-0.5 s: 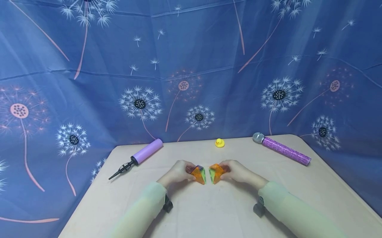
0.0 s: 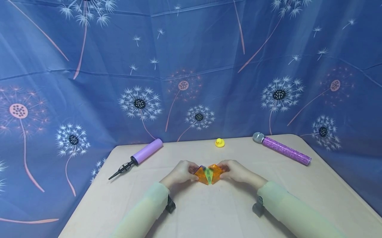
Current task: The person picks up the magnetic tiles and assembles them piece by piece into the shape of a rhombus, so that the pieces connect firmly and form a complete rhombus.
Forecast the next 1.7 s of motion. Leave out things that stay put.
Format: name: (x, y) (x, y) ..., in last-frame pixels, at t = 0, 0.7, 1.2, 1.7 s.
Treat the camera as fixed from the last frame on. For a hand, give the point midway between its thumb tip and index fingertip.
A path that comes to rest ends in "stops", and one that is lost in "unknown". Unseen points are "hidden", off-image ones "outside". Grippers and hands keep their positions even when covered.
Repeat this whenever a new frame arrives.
orange and green magnetic tile pyramid: (203, 175) (203, 174) (205, 172) (206, 167)
left hand: (203, 177) (204, 175) (205, 173) (207, 168)
right hand: (222, 174) (220, 171) (220, 168) (220, 162)

